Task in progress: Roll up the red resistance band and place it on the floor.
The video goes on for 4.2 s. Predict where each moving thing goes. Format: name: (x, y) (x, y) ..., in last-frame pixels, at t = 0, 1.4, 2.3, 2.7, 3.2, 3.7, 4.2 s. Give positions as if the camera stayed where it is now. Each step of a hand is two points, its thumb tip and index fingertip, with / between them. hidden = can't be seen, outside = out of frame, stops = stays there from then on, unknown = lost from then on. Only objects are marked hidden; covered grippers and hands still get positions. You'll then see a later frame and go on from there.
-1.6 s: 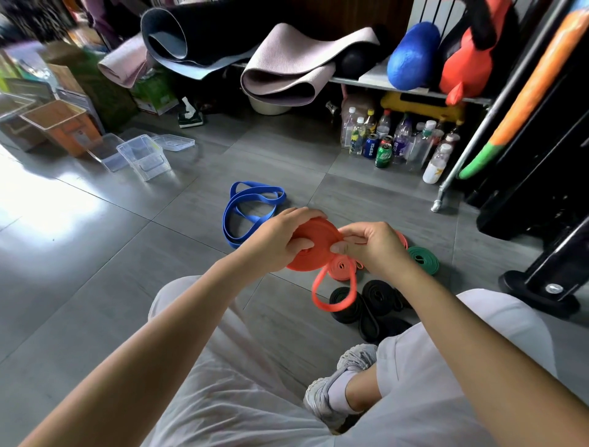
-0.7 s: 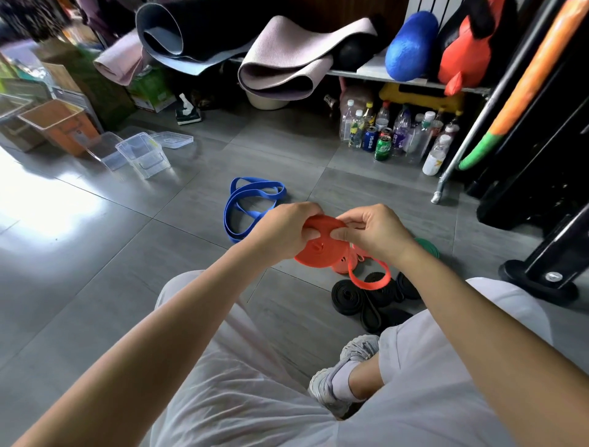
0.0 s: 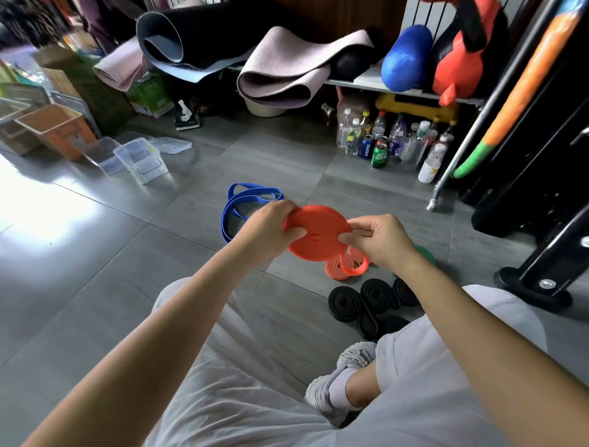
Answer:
red resistance band: (318, 234) (313, 194) (311, 271) (315, 280) (314, 275) (318, 278) (309, 277)
left hand: (300, 227)/(299, 211) (302, 189)/(300, 163) (303, 269)/(302, 261) (304, 280)/(304, 274) (305, 270)/(307, 271) (318, 300)/(315, 269) (313, 292)/(304, 265)
right hand: (338, 240)/(334, 228) (322, 196)/(343, 179) (311, 271)/(324, 269) (321, 281)/(326, 280) (331, 278)/(334, 278) (329, 284)/(329, 281) (330, 282)/(329, 283)

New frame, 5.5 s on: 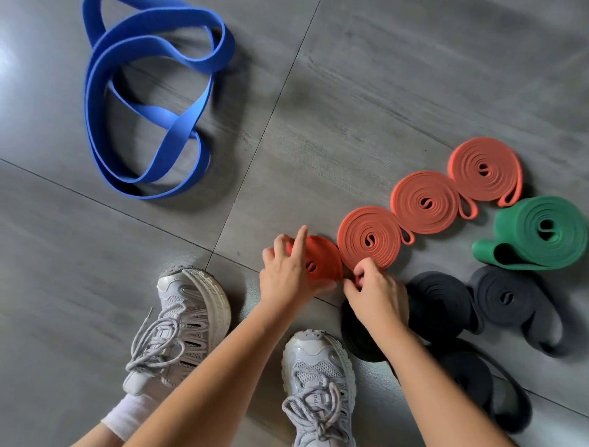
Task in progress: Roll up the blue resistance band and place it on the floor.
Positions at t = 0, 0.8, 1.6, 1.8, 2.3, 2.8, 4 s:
blue resistance band: (155, 97) (131, 67) hidden hidden hidden hidden hidden
left hand: (335, 281)/(304, 224) (95, 148)/(79, 140) unknown
right hand: (345, 279)/(354, 273) (288, 250)/(297, 225) unknown

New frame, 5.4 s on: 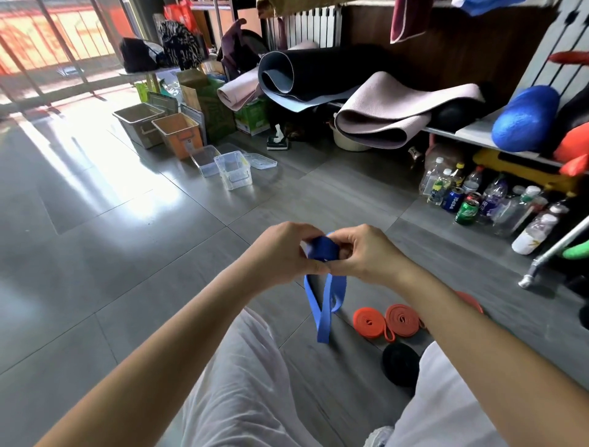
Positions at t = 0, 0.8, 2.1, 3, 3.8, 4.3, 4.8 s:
blue resistance band: (323, 256) outside (360, 193) (369, 211) (360, 156) (366, 226) (366, 234)
left hand: (331, 268)/(327, 243) outside (356, 194)/(362, 183) (367, 215)/(369, 196) (357, 158)/(360, 142) (364, 233)/(367, 198) (361, 245)/(364, 218)
right hand: (319, 267)/(321, 258) (340, 56)/(350, 43) (357, 208)/(356, 187) (367, 233)/(368, 203) (369, 179)/(367, 151) (364, 239)/(357, 215) (369, 254)/(371, 222)

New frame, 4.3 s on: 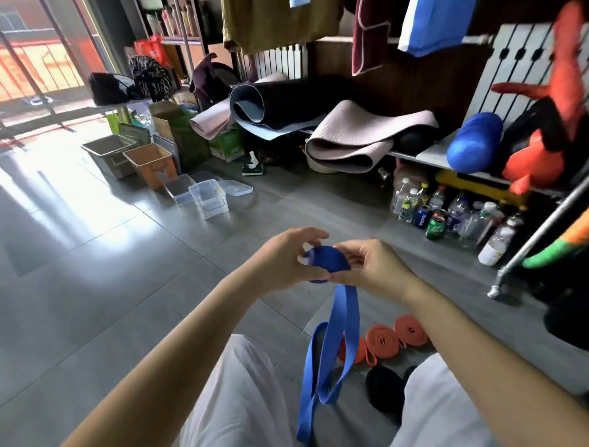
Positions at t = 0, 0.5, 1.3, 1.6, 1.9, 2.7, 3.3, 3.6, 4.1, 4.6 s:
blue resistance band: (329, 266) (329, 275) (332, 283) (337, 281) (328, 279) (334, 295) (329, 94) (327, 36) (342, 93) (355, 117)
left hand: (327, 273)/(328, 238) (325, 286)/(326, 259) (321, 290)/(328, 266) (327, 291)/(331, 263) (315, 289)/(323, 261) (334, 302)/(333, 277) (321, 84)/(327, 65) (319, 23)/(322, 7) (341, 86)/(345, 62) (352, 109)/(359, 99)
right hand: (327, 279)/(320, 256) (333, 294)/(332, 263) (336, 302)/(334, 273) (343, 304)/(344, 269) (340, 305)/(336, 272) (332, 304)/(332, 286) (337, 135)/(343, 121) (352, 70)/(347, 53) (356, 135)/(351, 114) (359, 152)/(362, 112)

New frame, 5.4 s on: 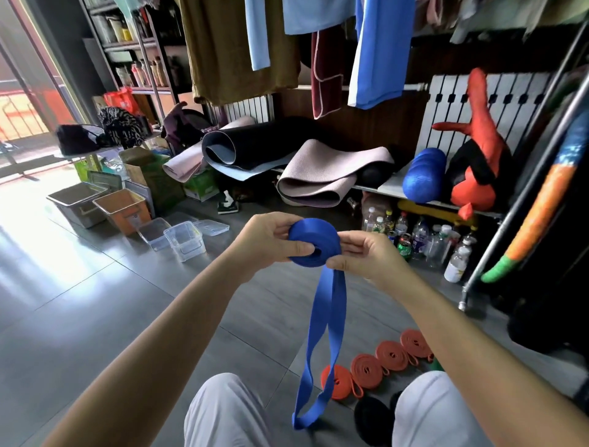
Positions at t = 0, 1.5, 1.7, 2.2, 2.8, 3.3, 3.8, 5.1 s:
blue resistance band: (315, 243) (323, 273) (322, 280) (305, 227) (290, 227) (283, 235) (270, 243) (340, 290)
left hand: (311, 251)/(312, 226) (318, 280)/(318, 242) (320, 283)/(324, 259) (308, 234)/(310, 208) (288, 228)/(287, 216) (282, 235)/(282, 223) (270, 246)/(269, 233) (336, 296)/(337, 277)
right hand: (325, 266)/(322, 238) (328, 289)/(328, 265) (326, 294)/(326, 271) (350, 300)/(350, 308) (371, 310)/(370, 311) (400, 317)/(393, 306) (402, 325)/(401, 321) (351, 309)/(350, 284)

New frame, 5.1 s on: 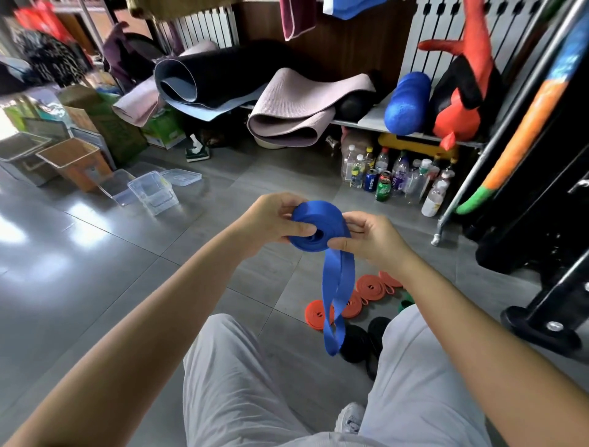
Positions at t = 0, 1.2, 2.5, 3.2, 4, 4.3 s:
blue resistance band: (318, 228) (313, 239) (236, 138) (188, 181) (296, 222) (284, 223)
left hand: (313, 234)/(314, 214) (310, 246)/(307, 218) (237, 136)/(226, 117) (190, 183)/(180, 173) (293, 222)/(294, 209) (280, 226)/(283, 208)
right hand: (329, 247)/(329, 221) (315, 242)/(316, 217) (382, 284)/(388, 284) (413, 254)/(425, 265) (301, 247)/(305, 225) (298, 239)/(301, 223)

